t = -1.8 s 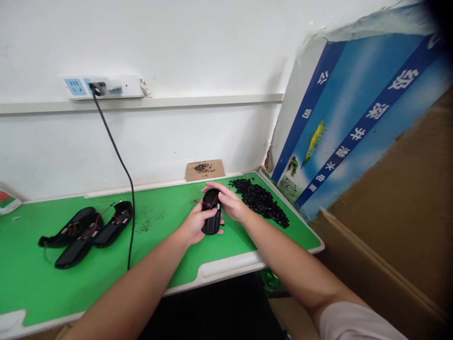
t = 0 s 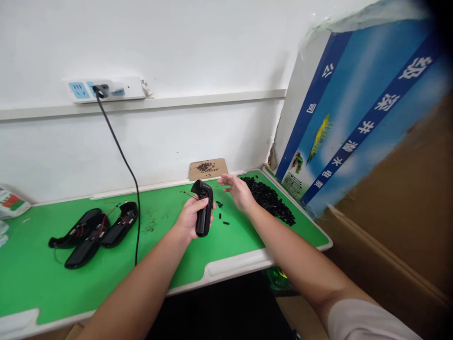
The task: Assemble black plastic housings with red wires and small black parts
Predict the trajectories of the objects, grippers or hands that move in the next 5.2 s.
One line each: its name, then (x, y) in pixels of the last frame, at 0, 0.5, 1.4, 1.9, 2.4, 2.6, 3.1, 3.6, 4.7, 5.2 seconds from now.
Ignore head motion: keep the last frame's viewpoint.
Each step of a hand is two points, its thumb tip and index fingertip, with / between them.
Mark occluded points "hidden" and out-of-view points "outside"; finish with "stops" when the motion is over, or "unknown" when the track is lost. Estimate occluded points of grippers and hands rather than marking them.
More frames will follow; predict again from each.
black plastic housing with red wires: (204, 208) (197, 204) (193, 200) (198, 202) (200, 203) (200, 203) (201, 204) (205, 207) (206, 205) (204, 203)
small black plastic part: hidden hidden hidden (236, 189) (226, 191) (227, 189) (225, 193) (218, 198) (216, 198) (211, 197)
left hand: (210, 199)/(208, 199) (203, 196)/(198, 193) (197, 192)/(197, 191) (204, 194)/(202, 193) (206, 196)/(204, 195) (206, 196)/(204, 195) (207, 196)/(205, 196) (212, 199)/(209, 198) (216, 198)/(207, 195) (210, 195)/(203, 191)
right hand: (234, 174)/(222, 176) (251, 168)/(250, 174) (252, 202)/(252, 205) (237, 187)/(239, 188) (228, 190)/(228, 186) (227, 191)/(228, 186) (226, 195)/(227, 187) (219, 199)/(218, 194) (217, 200)/(218, 199) (211, 201)/(211, 205)

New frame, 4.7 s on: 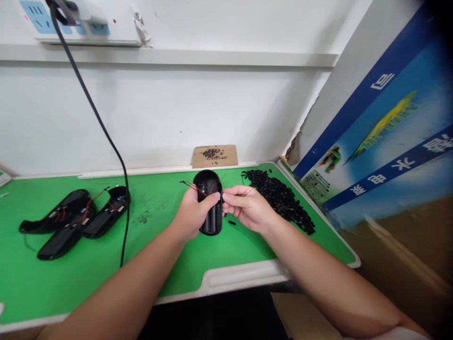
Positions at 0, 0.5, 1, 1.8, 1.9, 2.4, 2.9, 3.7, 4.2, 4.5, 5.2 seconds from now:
left hand: (223, 194)/(211, 188) (216, 189)/(207, 182) (215, 188)/(206, 182) (216, 185)/(211, 186) (217, 185)/(211, 185) (217, 187)/(207, 181) (217, 192)/(209, 183) (215, 191)/(208, 185) (211, 193)/(201, 182) (209, 195)/(204, 180) (210, 192)/(198, 178)
right hand: (224, 197)/(225, 195) (216, 198)/(216, 201) (218, 198)/(213, 202) (216, 199)/(212, 194) (216, 199)/(211, 194) (219, 198)/(215, 206) (219, 199)/(222, 210) (218, 198)/(219, 210) (214, 198)/(211, 200) stops

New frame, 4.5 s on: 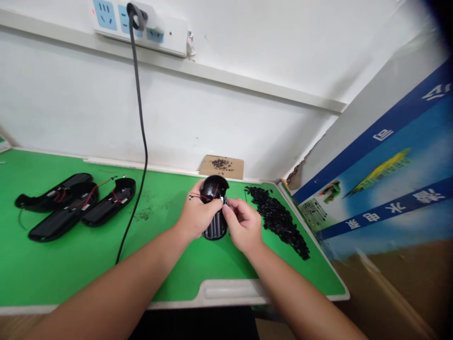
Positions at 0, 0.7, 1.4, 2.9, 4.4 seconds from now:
left hand: (221, 201)/(218, 186) (223, 199)/(213, 183) (224, 200)/(214, 184) (227, 200)/(214, 187) (229, 208)/(226, 201)
right hand: (224, 207)/(221, 205) (227, 208)/(222, 206) (227, 210)/(221, 214) (228, 210)/(224, 217) (230, 207)/(226, 194)

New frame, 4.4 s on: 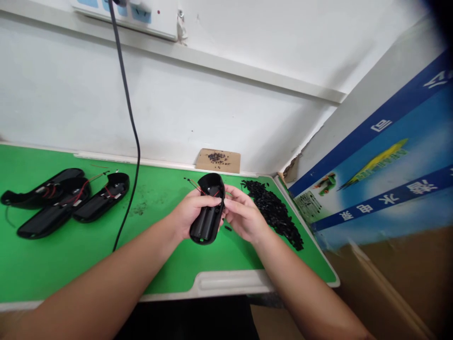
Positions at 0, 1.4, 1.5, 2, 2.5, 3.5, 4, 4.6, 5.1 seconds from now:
black plastic housing with red wires: (208, 208) (212, 224) (212, 222) (217, 202) (219, 201) stops
left hand: (222, 202)/(220, 195) (219, 181)/(227, 208) (217, 180)/(225, 209) (222, 226)/(219, 201) (222, 217)/(216, 200) (222, 215)/(219, 192) (221, 213)/(219, 183) (220, 213)/(219, 186) (224, 214)/(222, 193)
right hand: (224, 202)/(220, 188) (228, 233)/(227, 190) (227, 231)/(228, 189) (222, 215)/(227, 180) (219, 216)/(226, 182) (221, 218)/(226, 178) (222, 224)/(230, 178) (225, 216)/(230, 178) (221, 225)/(230, 178)

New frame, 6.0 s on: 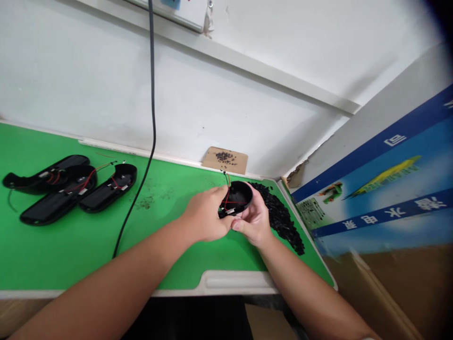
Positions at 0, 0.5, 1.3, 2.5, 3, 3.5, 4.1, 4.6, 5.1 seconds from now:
black plastic housing with red wires: (231, 201) (231, 200) (230, 199) (234, 203) (231, 200) (228, 197) (226, 197) (227, 198) (220, 194)
left hand: (234, 217)/(233, 196) (237, 218)/(237, 201) (238, 215)/(230, 192) (233, 215)/(234, 191) (232, 213)/(230, 188) (226, 211)/(224, 183) (229, 202)/(227, 192) (232, 202)/(231, 189) (230, 191)/(225, 188)
right hand: (232, 226)/(242, 185) (234, 225)/(243, 184) (235, 212)/(241, 183) (237, 220)/(248, 192) (232, 223)/(244, 187) (230, 208)/(235, 180) (233, 202)/(236, 206) (234, 202)/(236, 209) (229, 200)/(228, 193)

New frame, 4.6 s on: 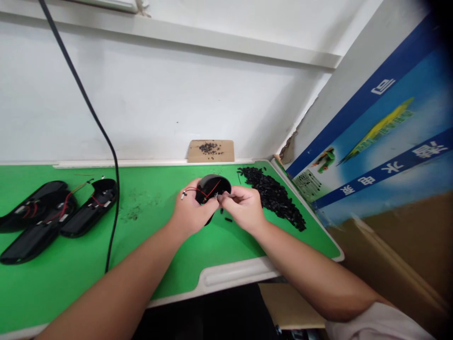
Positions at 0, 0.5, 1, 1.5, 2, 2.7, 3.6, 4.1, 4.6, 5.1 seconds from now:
black plastic housing with red wires: (211, 195) (202, 192) (201, 192) (205, 193) (207, 196) (206, 196) (207, 203) (210, 206) (211, 193) (211, 193)
left hand: (217, 197)/(215, 184) (211, 187)/(207, 184) (211, 183)/(201, 178) (217, 186)/(207, 182) (218, 188)/(211, 186) (219, 187)/(209, 181) (219, 191)/(211, 183) (224, 192)/(222, 200) (226, 209)/(222, 193) (221, 209)/(218, 192)
right hand: (218, 198)/(222, 204) (212, 197)/(210, 189) (212, 195)/(207, 193) (220, 194)/(215, 205) (221, 197)/(216, 202) (221, 194)/(219, 189) (219, 189)/(208, 181) (227, 196)/(215, 174) (218, 207)/(220, 175) (217, 220)/(219, 178)

